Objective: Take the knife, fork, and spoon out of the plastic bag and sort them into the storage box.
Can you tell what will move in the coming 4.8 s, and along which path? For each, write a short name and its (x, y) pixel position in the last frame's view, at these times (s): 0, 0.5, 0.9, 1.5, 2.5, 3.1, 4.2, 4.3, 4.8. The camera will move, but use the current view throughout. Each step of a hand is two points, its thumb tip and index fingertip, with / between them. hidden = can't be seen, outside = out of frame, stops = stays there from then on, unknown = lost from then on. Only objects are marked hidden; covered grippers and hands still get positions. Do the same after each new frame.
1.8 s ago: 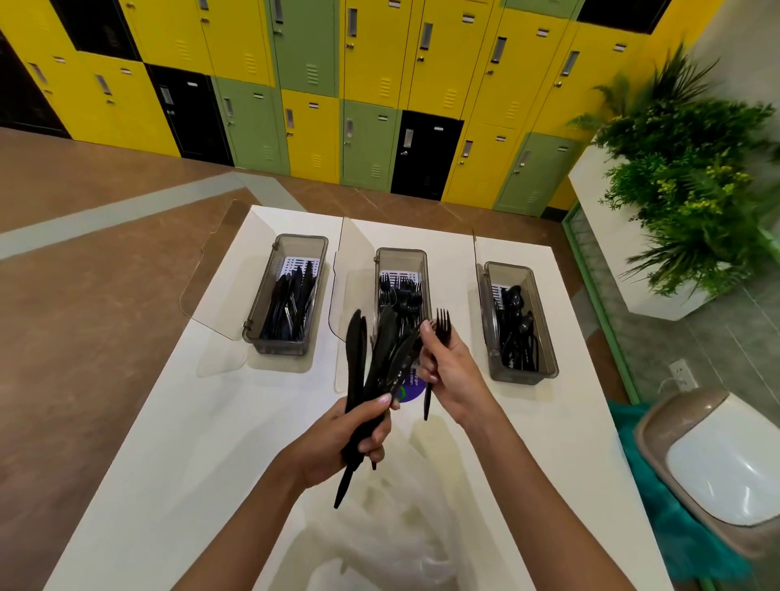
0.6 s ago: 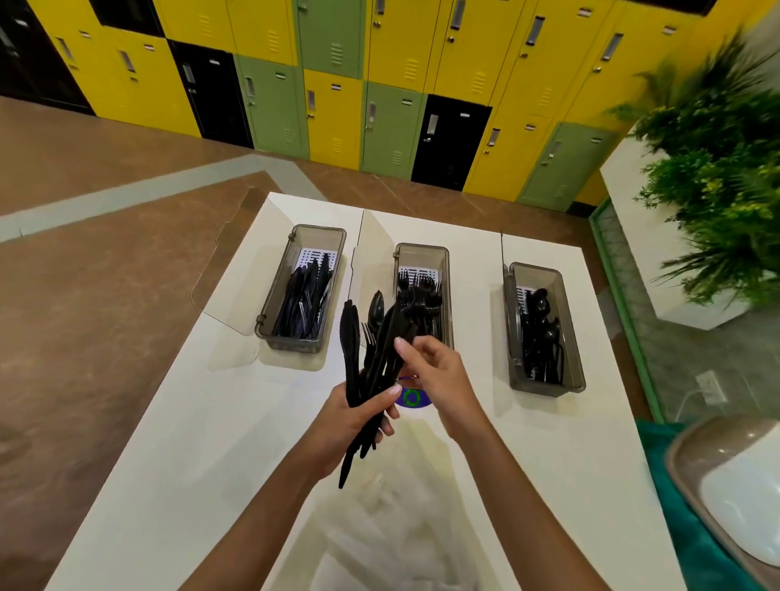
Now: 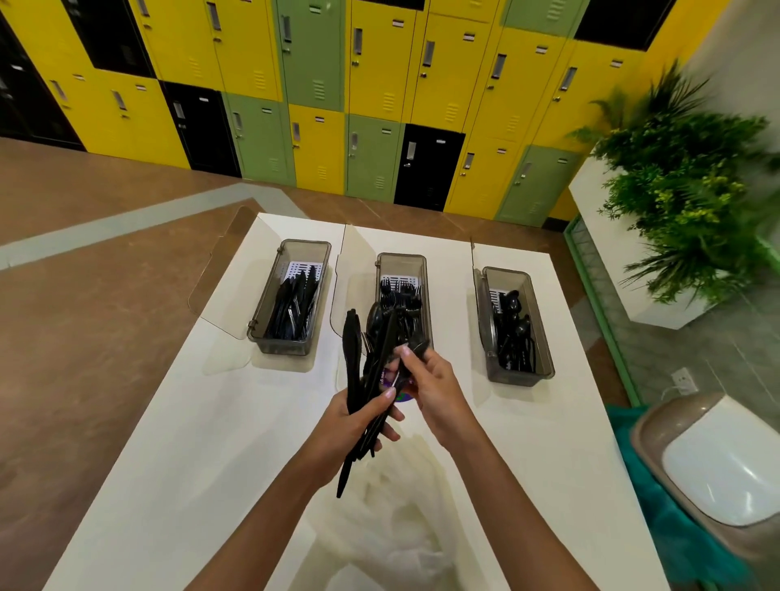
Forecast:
bunch of black plastic cutlery: (366, 388) (373, 393) (367, 388) (354, 380) (246, 347) (258, 350) (262, 341) (261, 340) (250, 364)
few black plastic knives: (408, 363) (434, 405) (439, 407) (417, 392) (285, 254) (282, 302) hidden hidden hidden
black plastic knife: (353, 366) (366, 371) (354, 367) (339, 363) (235, 343) (249, 339) (254, 317) (249, 294) (286, 261)
left hand: (395, 391)/(402, 394) (406, 398)/(393, 415) (394, 383)/(386, 413) (378, 371)/(381, 400) (266, 336)/(277, 358) (283, 334)/(291, 357) (290, 348)/(292, 372) (289, 349)/(291, 373) (265, 359)/(267, 380)
right hand: (403, 347)/(393, 354) (397, 352)/(407, 370) (405, 351)/(420, 373) (392, 343)/(380, 355) (287, 225)/(278, 241) (285, 256)/(294, 259) (247, 286)/(245, 275) (250, 269)/(247, 257) (289, 238)/(294, 230)

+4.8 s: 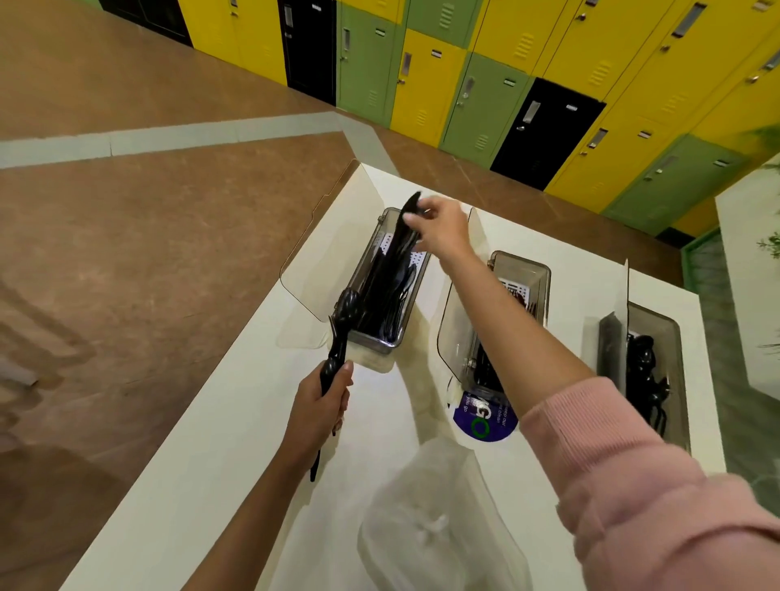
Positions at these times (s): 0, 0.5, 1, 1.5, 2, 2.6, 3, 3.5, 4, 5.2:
bunch of black plastic cutlery: (333, 366) (337, 359) (396, 376) (459, 428) (502, 445) (488, 431) (475, 411) (479, 386) (511, 353) hidden
black plastic knife: (396, 247) (384, 293) hidden hidden hidden hidden hidden hidden hidden hidden
black plastic spoons: hidden hidden (421, 340) (518, 397) (567, 427) (600, 490) (552, 485) (567, 334) (685, 362) (676, 421)
left hand: (350, 363)/(349, 389) (355, 359)/(353, 385) (412, 381)/(416, 410) (484, 421)/(502, 441) (532, 447)/(542, 462) (500, 408)/(512, 435) (495, 411)/(495, 419) (487, 392)/(500, 400) (504, 383)/(521, 387) (515, 411)/(522, 404)
right hand: (405, 217)/(411, 207) (409, 236)/(409, 229) (429, 300)/(426, 319) (541, 354)/(533, 341) (592, 375)/(578, 362) (568, 389)/(576, 414) (518, 401)/(519, 423) (575, 294)/(564, 285) (677, 323)/(673, 317) (622, 465)/(618, 453)

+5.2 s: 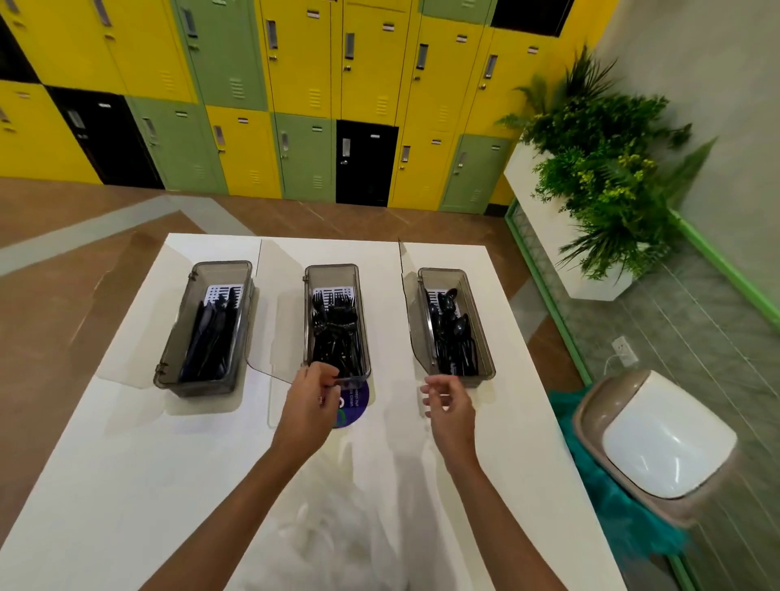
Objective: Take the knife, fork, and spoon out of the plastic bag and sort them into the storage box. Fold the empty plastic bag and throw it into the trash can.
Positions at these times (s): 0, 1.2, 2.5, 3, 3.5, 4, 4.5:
translucent white plastic bag: (323, 536) (330, 509) (378, 467) (378, 460) (362, 497) (362, 494) (378, 492)
left hand: (333, 386)/(337, 377) (318, 466)/(341, 440) (306, 547)/(271, 535) (327, 587)/(326, 544) (340, 483)/(321, 502) (331, 455)/(307, 453) (353, 496)/(356, 461)
right hand: (434, 389)/(426, 381) (379, 530)/(376, 510) (451, 509)/(455, 502) (390, 567)/(397, 495) (407, 508)/(427, 535) (415, 482)/(422, 518) (414, 484)/(437, 518)

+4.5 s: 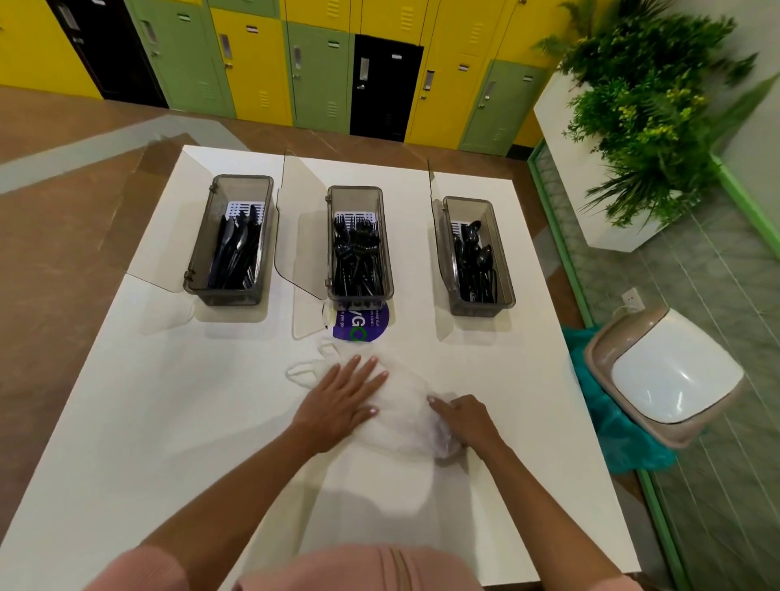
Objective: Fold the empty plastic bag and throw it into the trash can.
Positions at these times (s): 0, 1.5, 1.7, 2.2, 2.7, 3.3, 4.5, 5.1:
translucent white plastic bag: (392, 405) (387, 391) (390, 391) (395, 392) (393, 381) (391, 382) (504, 401) (654, 383)
white trash can swing lid: (675, 367) (675, 367) (675, 367) (675, 367) (675, 367) (675, 367) (675, 367) (690, 362)
left hand: (374, 401)/(376, 373) (363, 404)/(346, 418) (373, 409)/(360, 385) (386, 434)/(394, 390) (360, 397)/(375, 388) (384, 358)/(376, 352) (518, 377)/(503, 375) (624, 352)/(609, 339)
right hand: (430, 396)/(451, 424) (417, 389)/(420, 403) (422, 402)/(415, 410) (405, 420)/(402, 388) (416, 391)/(412, 401) (400, 356)/(420, 371) (506, 403)/(513, 401) (685, 386)/(679, 374)

